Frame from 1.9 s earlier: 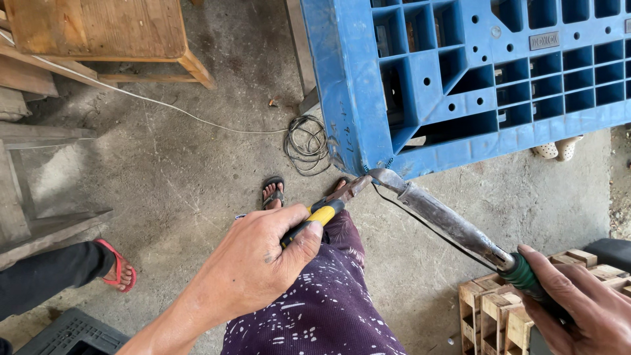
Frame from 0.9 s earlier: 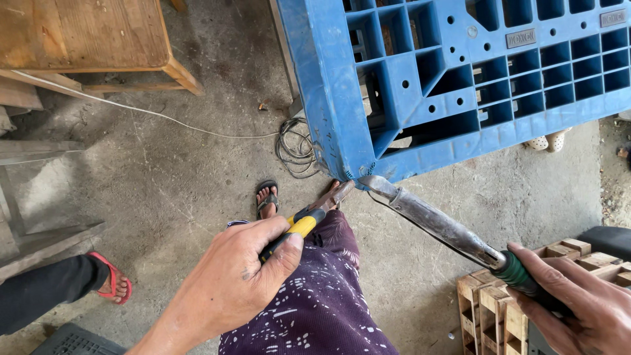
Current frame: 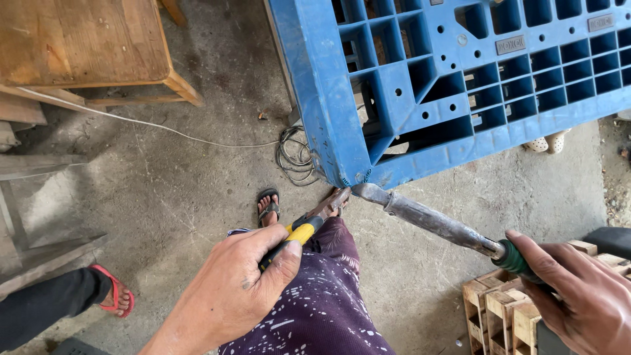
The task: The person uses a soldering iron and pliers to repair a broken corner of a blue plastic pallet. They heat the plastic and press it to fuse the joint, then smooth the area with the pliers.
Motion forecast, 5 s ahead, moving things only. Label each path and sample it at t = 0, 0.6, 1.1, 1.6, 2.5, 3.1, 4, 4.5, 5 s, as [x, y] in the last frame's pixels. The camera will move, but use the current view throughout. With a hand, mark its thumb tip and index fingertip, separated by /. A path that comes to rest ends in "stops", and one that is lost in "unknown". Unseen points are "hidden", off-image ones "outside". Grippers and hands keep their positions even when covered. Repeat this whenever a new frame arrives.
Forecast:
yellow-handled pliers: [311, 223] [309, 226] [312, 227] [311, 226] [310, 227] [308, 234] [322, 237] stops
green-handled soldering iron: [459, 233] [453, 215] [459, 211] [460, 210] [463, 198] [441, 222] [434, 231] [450, 229] [452, 221]
left hand: [299, 246]/[289, 245] [304, 251]/[290, 253] [307, 253]/[293, 250] [311, 248]/[298, 252] [304, 249]/[297, 252] [303, 265]/[286, 279] [313, 263]/[301, 287] [320, 263]/[309, 285] [319, 265]/[307, 284]
right hand: [523, 282]/[512, 229] [501, 257]/[496, 207] [504, 249]/[499, 204] [510, 247]/[500, 197] [493, 248]/[497, 205] [457, 271]/[465, 234] [453, 278]/[467, 240] [482, 276]/[490, 236] [492, 268]/[495, 224]

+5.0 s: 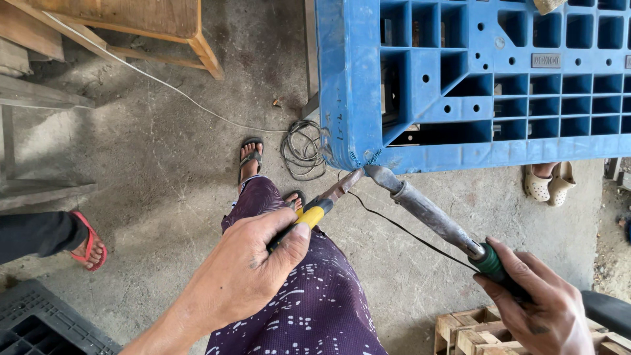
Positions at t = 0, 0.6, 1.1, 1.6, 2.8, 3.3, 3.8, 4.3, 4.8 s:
green-handled soldering iron: [450, 230] [468, 226] [468, 221] [469, 223] [464, 227] [468, 229] [468, 229] [460, 226] [416, 270]
left hand: [309, 230]/[291, 249] [310, 231]/[289, 247] [309, 231]/[290, 244] [310, 230]/[289, 245] [308, 230]/[288, 240] [308, 232]/[290, 240] [308, 230]/[293, 233] [308, 228]/[288, 240] [302, 227]/[285, 237]
right hand: [481, 284]/[493, 240] [522, 280]/[521, 228] [514, 272]/[519, 224] [510, 279]/[519, 232] [508, 288]/[510, 236] [507, 286]/[512, 238] [510, 288]/[511, 234] [498, 288]/[505, 239] [431, 338]/[457, 300]

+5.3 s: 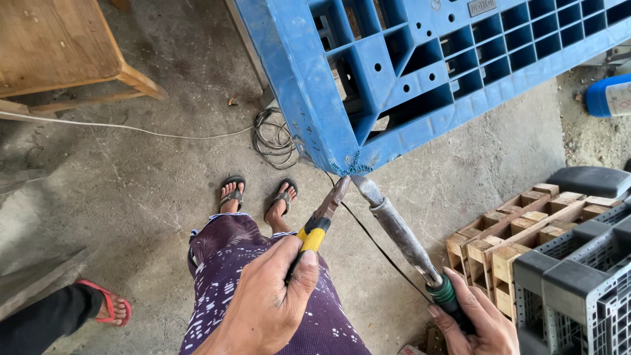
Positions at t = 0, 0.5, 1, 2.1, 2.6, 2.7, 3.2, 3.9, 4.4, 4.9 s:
green-handled soldering iron: [414, 252] [416, 253] [420, 250] [425, 247] [427, 247] [426, 247] [432, 245] [429, 239] [443, 219] [438, 209]
right hand: [434, 307]/[451, 267] [437, 308]/[453, 268] [441, 304]/[458, 265] [450, 299]/[464, 259] [452, 300]/[462, 258] [453, 300]/[464, 258] [460, 296]/[474, 255] [460, 296]/[470, 251] [476, 273]/[484, 230] [477, 256]/[479, 211]

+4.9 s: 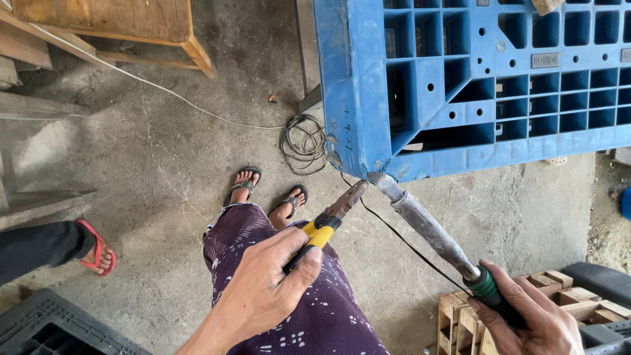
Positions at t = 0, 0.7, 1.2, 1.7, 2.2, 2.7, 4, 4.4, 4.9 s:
yellow-handled pliers: [326, 223] [324, 219] [320, 215] [317, 211] [315, 207] stops
green-handled soldering iron: [449, 247] [455, 250] [454, 253] [453, 255] [456, 258] [447, 253] [444, 247] stops
left hand: [322, 252]/[305, 258] [319, 247]/[304, 249] [315, 246]/[299, 249] [310, 241]/[295, 242] [309, 237]/[295, 240] [307, 237]/[294, 236] stops
right hand: [478, 306]/[491, 261] [493, 315]/[504, 264] [481, 317]/[498, 272] [482, 320]/[496, 271] [483, 319]/[497, 273] [475, 317]/[488, 270] [470, 312]/[487, 267] stops

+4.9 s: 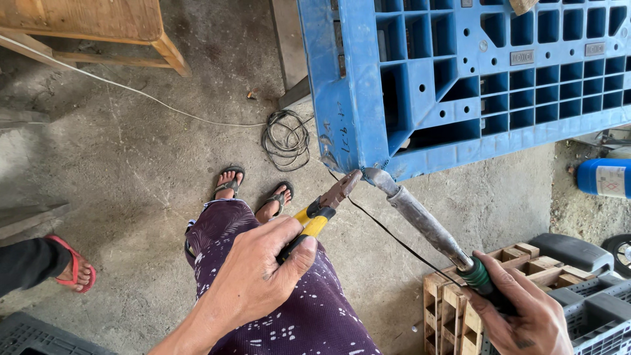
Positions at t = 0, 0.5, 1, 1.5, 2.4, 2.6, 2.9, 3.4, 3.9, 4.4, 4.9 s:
yellow-handled pliers: [320, 211] [320, 212] [322, 214] [325, 219] [327, 220] [327, 221] [327, 222] [328, 223] [320, 209] [305, 171] [291, 158]
green-handled soldering iron: [441, 238] [444, 230] [462, 210] [475, 185] [474, 189] [475, 189] [473, 186] [473, 186] [478, 211] [369, 278] [323, 290]
left hand: [317, 242]/[302, 241] [316, 243]/[302, 245] [320, 245]/[308, 243] [326, 250]/[315, 243] [329, 252]/[319, 240] [328, 253]/[320, 241] [330, 254]/[319, 241] [332, 255]/[320, 251] [315, 240]/[298, 237] [287, 188]/[270, 185] [272, 164]/[258, 162]
right hand: [467, 297]/[481, 252] [476, 286]/[488, 242] [515, 260]/[517, 216] [545, 215]/[532, 178] [536, 220]/[531, 183] [533, 222]/[531, 183] [528, 217]/[531, 180] [525, 219]/[531, 178] [503, 264]/[517, 226] [350, 326]/[374, 302] [293, 340]/[329, 325]

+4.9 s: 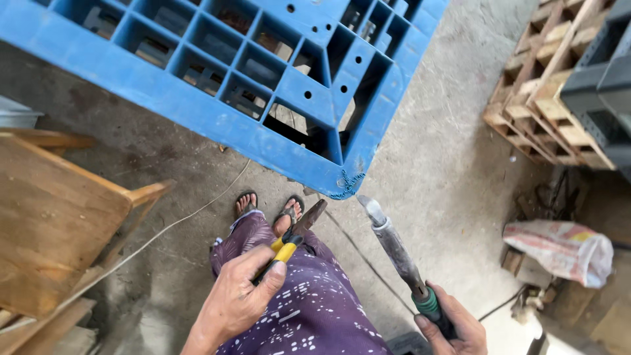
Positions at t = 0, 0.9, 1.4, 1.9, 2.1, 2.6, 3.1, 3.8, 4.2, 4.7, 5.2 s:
yellow-handled pliers: [291, 239] [269, 215] [265, 207] [269, 215] [268, 216] [208, 175] [202, 63] stops
green-handled soldering iron: [404, 264] [369, 297] [370, 304] [379, 309] [418, 302] [403, 292] [413, 295] [416, 294] [413, 296] [419, 280] [414, 290]
left hand: [284, 264]/[275, 263] [247, 237]/[237, 233] [243, 227]/[233, 224] [246, 232]/[244, 225] [245, 236]/[246, 227] [178, 199]/[181, 188] [182, 90]/[186, 90] [183, 92]/[185, 87] [184, 94]/[188, 91] stops
right hand: [417, 316]/[431, 285] outside/[384, 330] outside/[387, 335] outside/[372, 350] [376, 354]/[399, 325] outside/[432, 345] outside/[446, 340] outside/[460, 331] outside/[458, 341] [438, 354]/[458, 324] outside/[458, 338]

